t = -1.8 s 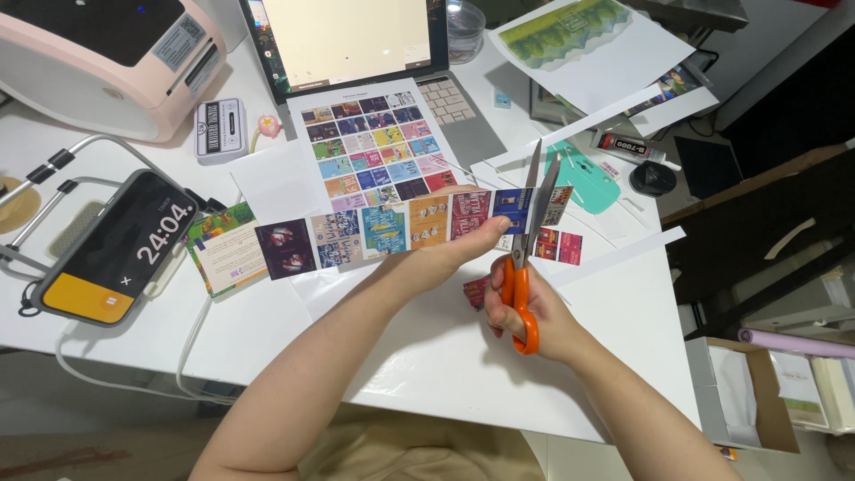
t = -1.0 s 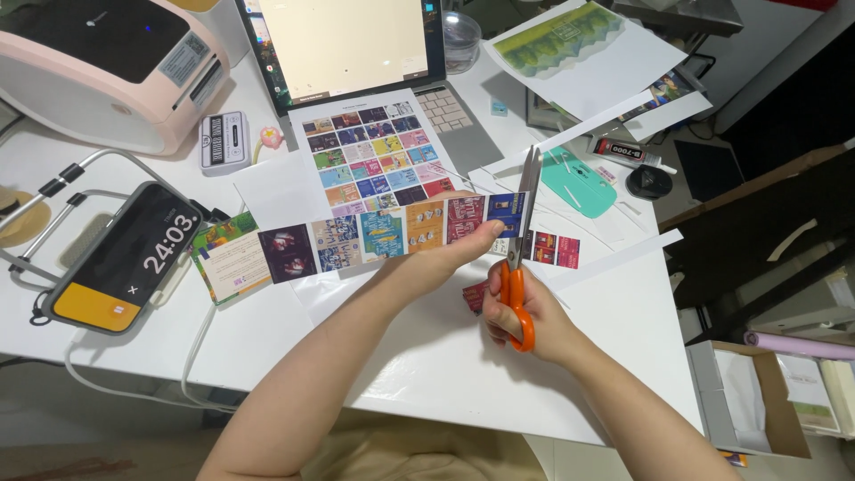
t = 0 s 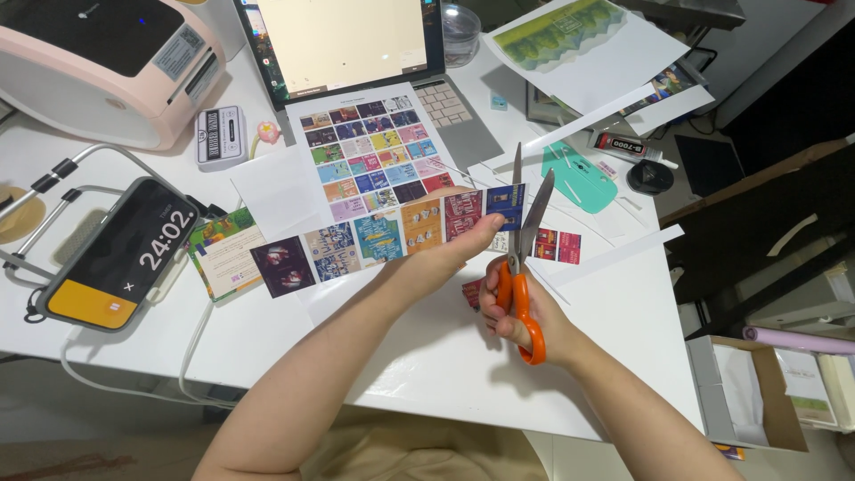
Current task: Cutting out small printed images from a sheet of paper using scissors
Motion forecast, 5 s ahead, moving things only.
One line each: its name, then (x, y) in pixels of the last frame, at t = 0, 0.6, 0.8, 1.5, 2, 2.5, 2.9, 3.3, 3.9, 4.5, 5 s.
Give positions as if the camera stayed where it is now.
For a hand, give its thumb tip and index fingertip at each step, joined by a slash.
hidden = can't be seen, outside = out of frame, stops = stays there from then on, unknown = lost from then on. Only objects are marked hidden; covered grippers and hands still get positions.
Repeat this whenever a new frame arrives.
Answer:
orange-handled scissors: (517, 257) (516, 257) (517, 258) (515, 258) (514, 259) (515, 258) (515, 256) (611, 241) (642, 237) (524, 259) (520, 263)
paper strip of printed images: (390, 235) (392, 235) (392, 236) (391, 236) (391, 237) (391, 238) (392, 236) (427, 244) (439, 236) (425, 228) (432, 235)
small dark blue printed picture: (504, 207) (505, 206) (505, 207) (504, 208) (504, 210) (504, 211) (505, 209) (530, 237) (546, 223) (537, 206) (544, 213)
small crimson printed picture: (464, 212) (464, 213) (464, 214) (463, 215) (463, 217) (464, 218) (463, 216) (492, 239) (508, 222) (495, 209) (502, 216)
left hand: (435, 226)/(480, 209) (422, 225)/(470, 204) (420, 228)/(472, 209) (408, 202)/(464, 200) (407, 183)/(451, 189) (441, 200)/(457, 197) (484, 232)/(480, 217) (523, 259)/(508, 240) (516, 235)/(511, 227) (498, 227)/(491, 201) (506, 248)/(503, 223)
right hand: (498, 331)/(490, 288) (489, 327)/(488, 290) (487, 324)/(488, 290) (479, 321)/(487, 291) (477, 321)/(487, 294) (474, 318)/(487, 295) (478, 310)/(493, 292) (535, 260)/(560, 250) (566, 242)/(590, 243) (500, 335)/(486, 280) (495, 339)/(483, 287)

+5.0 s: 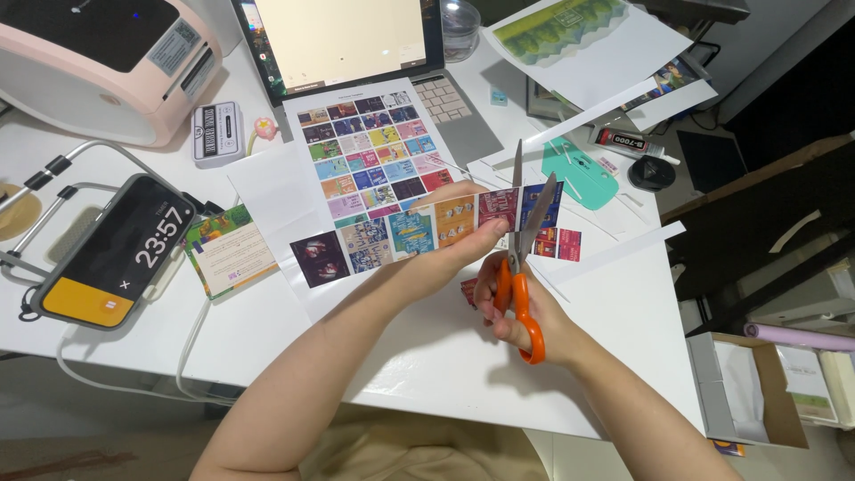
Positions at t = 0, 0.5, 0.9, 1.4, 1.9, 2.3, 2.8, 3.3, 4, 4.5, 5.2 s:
right hand: (491, 334)/(480, 282) (491, 336)/(480, 284) (500, 340)/(483, 288) (499, 342)/(484, 285) (496, 339)/(485, 287) (491, 334)/(488, 289) (485, 326)/(488, 287) (481, 324)/(487, 288) (475, 319)/(484, 288) stops

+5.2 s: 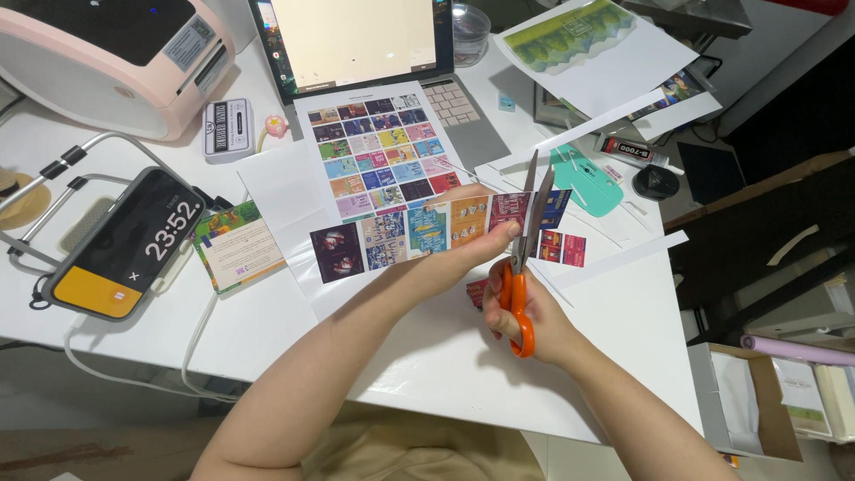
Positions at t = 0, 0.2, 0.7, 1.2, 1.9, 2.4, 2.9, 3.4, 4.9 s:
paper strip of printed images: (441, 226) (442, 225) (441, 227) (440, 226) (422, 230) stops
small dark blue printed picture: (556, 208) (555, 208) (555, 208) (556, 207) (496, 184) stops
right hand: (482, 317)/(492, 292) (480, 315)/(491, 290) (478, 314)/(493, 291) (477, 314)/(493, 292) (495, 329)/(494, 290) (496, 334)/(491, 288) (489, 332)/(489, 287) (486, 331)/(492, 293) (477, 324)/(489, 295)

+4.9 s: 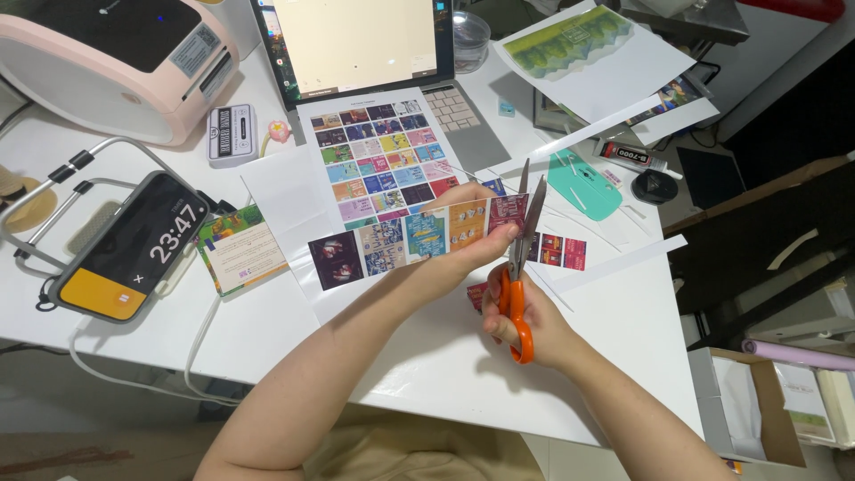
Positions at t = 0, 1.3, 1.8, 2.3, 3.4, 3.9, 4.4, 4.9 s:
orange-handled scissors: (517, 265) (516, 263) (517, 263) (537, 257) (562, 248) (523, 261) stops
paper strip of printed images: (425, 235) (426, 235) (426, 236) (430, 234) (461, 196) (474, 211) stops
small crimson printed picture: (506, 214) (508, 215) (508, 214) (512, 217) (546, 186) (559, 206) (561, 212) (563, 215)
left hand: (512, 238)/(506, 220) (518, 247)/(510, 222) (518, 243)/(507, 220) (516, 243)/(507, 228) (509, 220)/(501, 213) (521, 234)/(512, 223) stops
right hand: (477, 327)/(490, 297) (477, 320)/(492, 297) (477, 318)/(494, 297) (490, 300)/(505, 281) (528, 292)/(519, 254) (496, 326)/(483, 283) (501, 328)/(486, 283) (500, 335)/(488, 287)

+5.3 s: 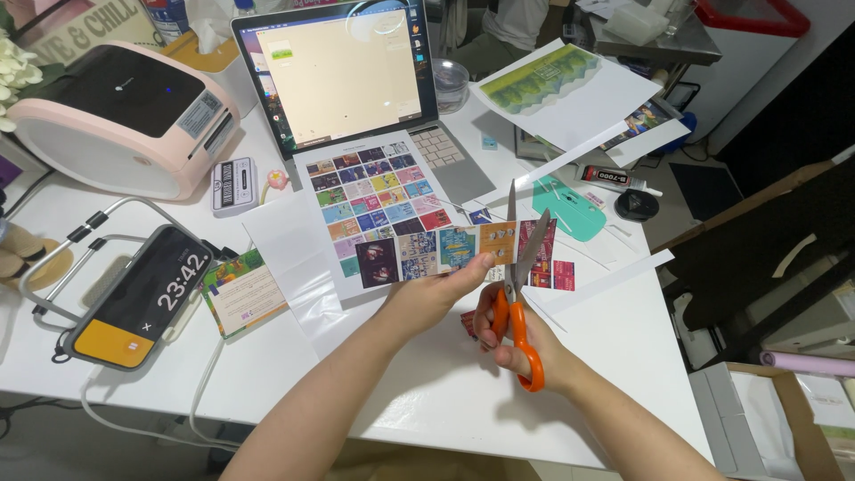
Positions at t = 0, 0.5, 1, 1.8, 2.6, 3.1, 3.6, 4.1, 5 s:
paper strip of printed images: (458, 249) (458, 248) (458, 247) (457, 247) (457, 246) (457, 247) (458, 247) (456, 248) (435, 250)
right hand: (494, 363)/(480, 314) (491, 354)/(485, 313) (486, 349)/(486, 312) (477, 344)/(485, 315) (476, 339)/(486, 315) (475, 338)/(484, 315) (474, 336)/(485, 314) (473, 333)/(486, 313) (478, 342)/(485, 314)

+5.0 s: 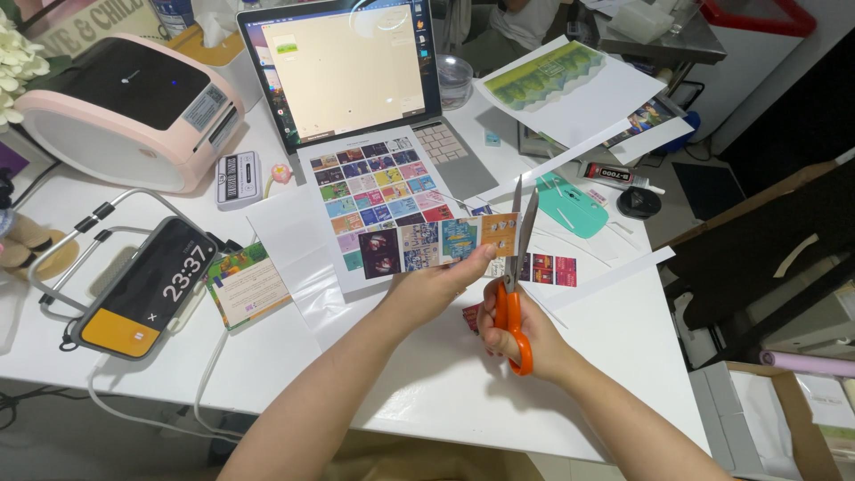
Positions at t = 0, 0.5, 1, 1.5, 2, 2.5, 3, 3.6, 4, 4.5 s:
right hand: (481, 336)/(487, 310) (494, 350)/(478, 309) (493, 350)/(479, 307) (496, 357)/(482, 310) (494, 357)/(485, 313) (489, 355)/(486, 313) (487, 353)/(487, 312) (478, 346)/(487, 315) stops

